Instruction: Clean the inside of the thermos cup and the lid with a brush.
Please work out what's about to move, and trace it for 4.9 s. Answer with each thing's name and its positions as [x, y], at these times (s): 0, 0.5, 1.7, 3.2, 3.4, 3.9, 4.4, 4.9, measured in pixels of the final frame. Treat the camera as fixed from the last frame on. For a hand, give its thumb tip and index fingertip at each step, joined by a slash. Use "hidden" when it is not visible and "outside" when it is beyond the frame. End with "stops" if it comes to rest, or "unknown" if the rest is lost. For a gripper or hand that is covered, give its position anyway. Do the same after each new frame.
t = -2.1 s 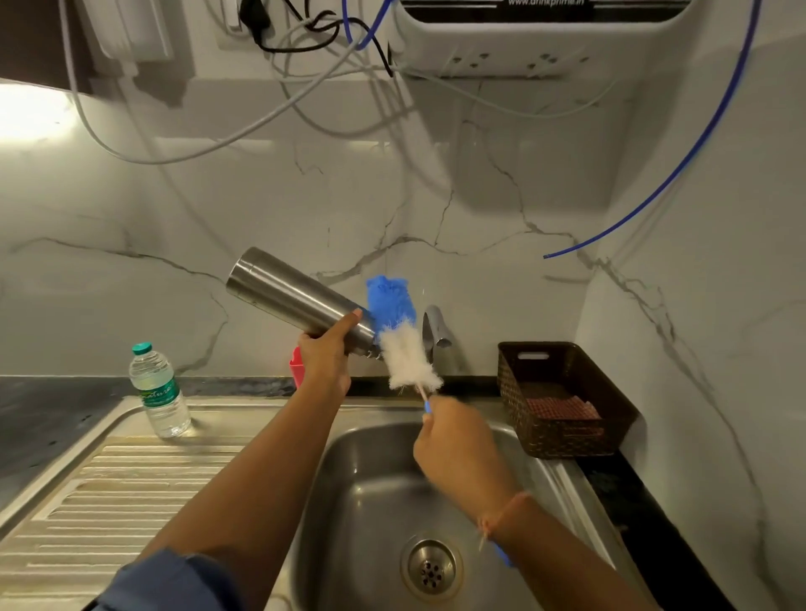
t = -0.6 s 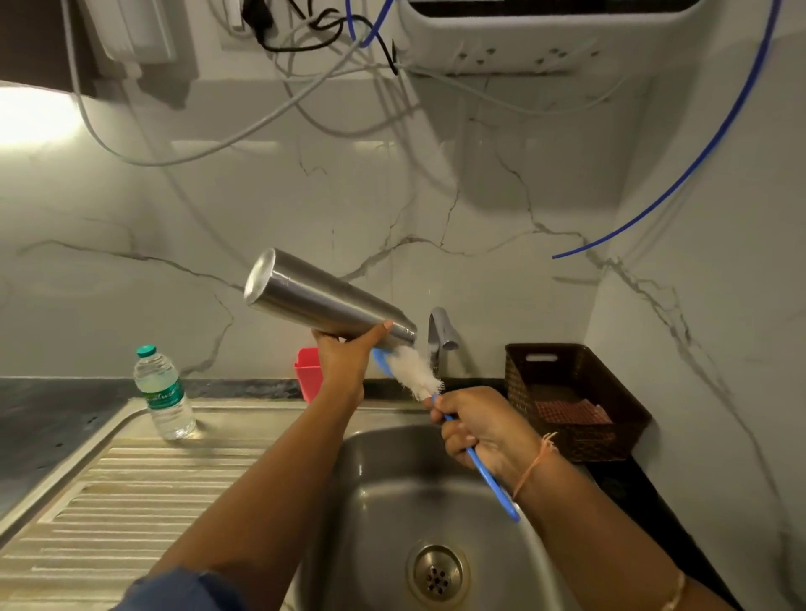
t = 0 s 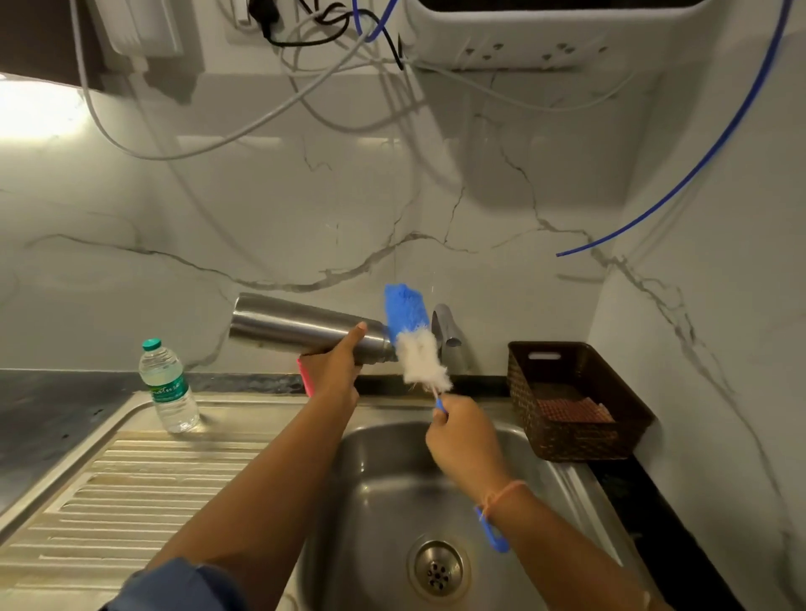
stainless steel thermos flask: [310, 329] [333, 324] [329, 347] [344, 410] [341, 409] [334, 390] [347, 433] [344, 441]
blue and white bottle brush: [426, 369] [442, 367] [401, 378] [394, 299] [383, 310] [385, 303] [350, 323] [343, 324]
left hand: [366, 325]/[333, 334] [375, 338]/[353, 335] [354, 359]/[348, 357] [332, 443]/[335, 411] [330, 447]/[332, 410] [294, 444]/[287, 431] [318, 454]/[301, 436] [321, 441]/[302, 433]
right hand: [439, 405]/[430, 408] [457, 401]/[452, 418] [430, 424]/[425, 398] [369, 339]/[401, 328] [358, 324]/[387, 324] [366, 321]/[394, 328] [374, 326]/[377, 326] [368, 317]/[368, 310]

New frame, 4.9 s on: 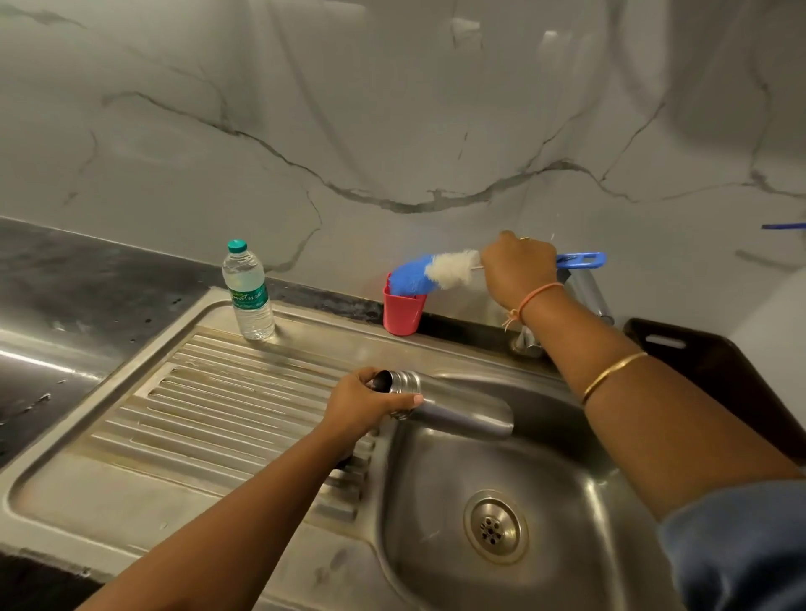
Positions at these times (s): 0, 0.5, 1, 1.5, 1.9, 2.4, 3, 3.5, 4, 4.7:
stainless steel thermos flask: [446, 404] [455, 406] [466, 372] [484, 380] [487, 377] [498, 395] [495, 399] [501, 413] [513, 415] [440, 339]
blue and white bottle brush: [462, 267] [506, 340] [554, 416] [563, 431] [554, 439] [556, 437] [554, 424] [542, 389] [540, 348] [539, 399]
left hand: [423, 401]/[396, 382] [421, 391]/[403, 389] [432, 358]/[415, 360] [455, 357]/[437, 344] [471, 355]/[458, 324] [481, 381]/[482, 337] [468, 388]/[488, 336] [471, 390]/[495, 345] [495, 368]/[464, 309] [447, 324]/[418, 319]
right hand: [498, 266]/[496, 256] [540, 383]/[530, 367] [588, 487]/[579, 442] [594, 504]/[582, 457] [583, 511]/[570, 467] [589, 501]/[570, 463] [589, 483]/[576, 450] [556, 452]/[554, 423] [507, 442]/[526, 399] [573, 457]/[555, 430]

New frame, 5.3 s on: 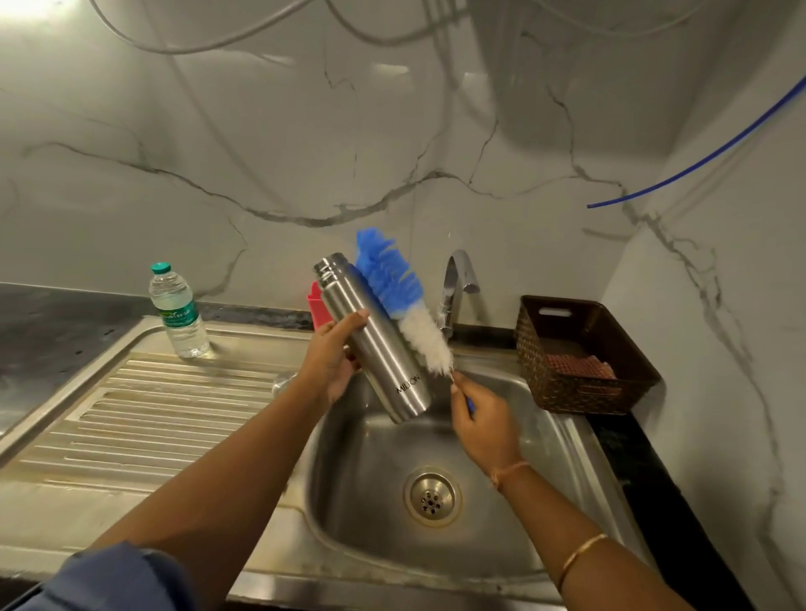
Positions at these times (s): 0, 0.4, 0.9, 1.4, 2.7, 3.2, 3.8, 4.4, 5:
stainless steel thermos flask: [373, 338] [360, 339] [373, 333] [377, 328] [345, 371] [344, 366] [339, 343] [377, 334] [363, 344]
blue and white bottle brush: [432, 349] [434, 380] [446, 358] [438, 358] [351, 269] [363, 260] [373, 314] [434, 344] [446, 350]
left hand: [368, 318]/[361, 316] [355, 313]/[350, 317] [374, 309]/[363, 314] [392, 338]/[362, 305] [355, 365]/[326, 350] [351, 356]/[325, 347] [348, 336]/[328, 324] [384, 334]/[362, 311] [365, 329]/[349, 341]
right hand: [454, 389]/[444, 375] [457, 415]/[442, 398] [467, 397]/[454, 385] [460, 392]/[449, 403] [384, 263]/[382, 266] [400, 261]/[395, 264] [403, 339]/[399, 329] [462, 368]/[454, 380] [469, 390]/[462, 377]

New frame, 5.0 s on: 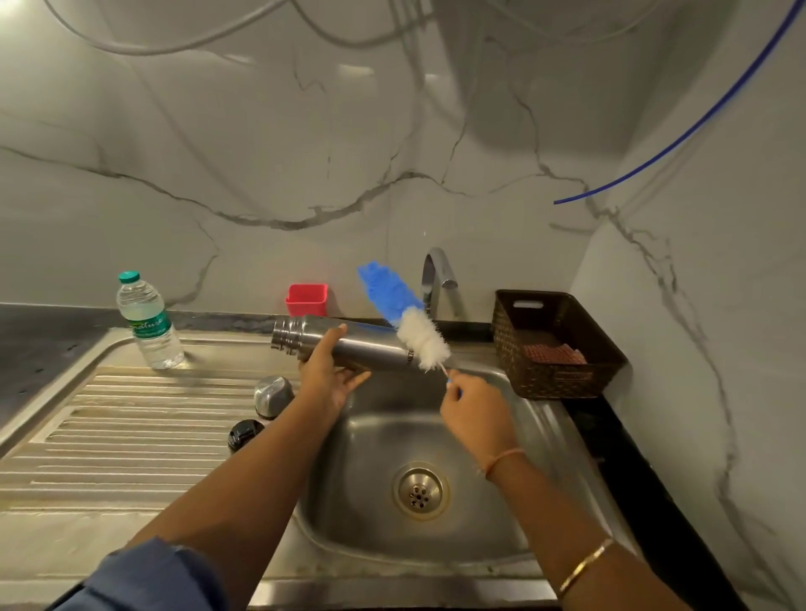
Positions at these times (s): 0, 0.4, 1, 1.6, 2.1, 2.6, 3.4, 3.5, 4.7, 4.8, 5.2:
stainless steel thermos flask: [346, 344] [357, 358] [405, 372] [389, 354] [378, 374] [386, 371] [360, 383] [351, 386] [293, 373] [294, 371] [320, 375]
blue and white bottle brush: [428, 345] [423, 335] [419, 321] [432, 350] [419, 367] [409, 345] [361, 265] [353, 266] [322, 240] [323, 228] [359, 256]
left hand: [348, 329]/[331, 342] [342, 334]/[337, 349] [397, 351]/[420, 382] [379, 336]/[407, 359] [369, 349]/[399, 374] [374, 349]/[407, 379] [371, 369]/[354, 379] [361, 372]/[347, 378] [303, 350]/[305, 379] [298, 347]/[305, 376] [325, 349]/[324, 381]
right hand: [452, 382]/[445, 370] [409, 381]/[429, 364] [409, 361]/[437, 331] [466, 405]/[447, 369] [451, 427]/[433, 393] [446, 393]/[428, 361] [399, 271]/[398, 279] [390, 267]/[388, 273] [340, 208]/[343, 216] [346, 198]/[350, 208] [384, 253]/[387, 253]

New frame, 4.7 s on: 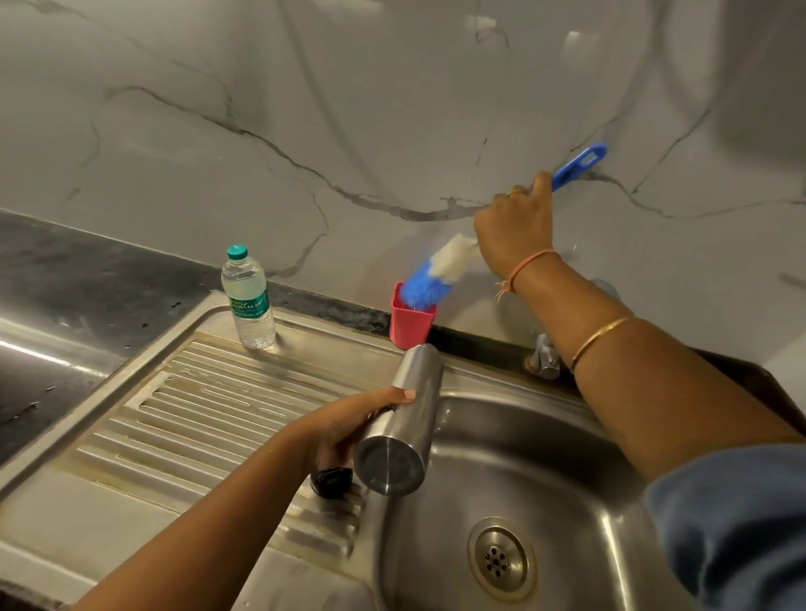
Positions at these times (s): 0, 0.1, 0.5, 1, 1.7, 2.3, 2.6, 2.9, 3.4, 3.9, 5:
stainless steel thermos flask: [402, 421] [403, 420] [436, 436] [517, 408] [538, 394] [528, 444] [558, 522] [545, 532] [540, 550] [484, 561] [220, 372]
blue and white bottle brush: [462, 252] [470, 238] [511, 285] [624, 420] [668, 494] [672, 496] [625, 492] [613, 468] [593, 442] [560, 464] [452, 437]
left hand: [423, 404]/[409, 423] [417, 398]/[411, 421] [455, 415]/[433, 434] [520, 379]/[520, 409] [531, 379]/[542, 395] [518, 425]/[534, 455] [525, 490]/[562, 523] [505, 508]/[536, 543] [550, 592]/[517, 489] outside/[471, 523] [230, 393]/[218, 346]
right hand: [498, 216]/[495, 225] [512, 205]/[511, 217] [550, 290]/[549, 288] [662, 487]/[644, 474] outside/[698, 569] [723, 574]/[699, 513] [556, 571]/[597, 535] [538, 559]/[582, 499] [558, 554]/[575, 481] [580, 522]/[553, 507] [451, 495]/[440, 491]

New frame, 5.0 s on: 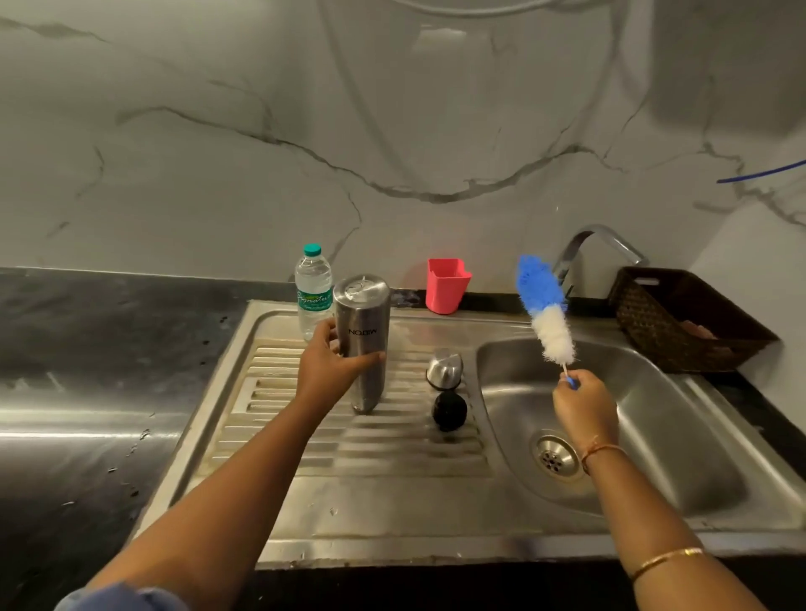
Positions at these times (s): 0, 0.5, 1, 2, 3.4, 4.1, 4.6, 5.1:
blue and white bottle brush: [557, 344] [548, 306] [550, 305] [530, 257] [542, 275] [627, 338] [677, 361] [670, 344]
black thermos stopper lid: [450, 411] [450, 411] [450, 411] [450, 411] [452, 398] [518, 377] [580, 339] [584, 334]
left hand: [383, 355]/[350, 324] [388, 339]/[350, 313] [389, 340]/[351, 310] [465, 415]/[432, 363] [474, 409]/[447, 388] [528, 384]/[507, 379] [605, 351]/[579, 332] [605, 347]/[573, 322]
right hand: [569, 382]/[559, 383] [559, 338]/[553, 338] [562, 340]/[556, 340] [562, 281]/[554, 277] [573, 297]/[565, 294] [659, 375]/[643, 363] [725, 389]/[695, 365] [715, 373]/[685, 364]

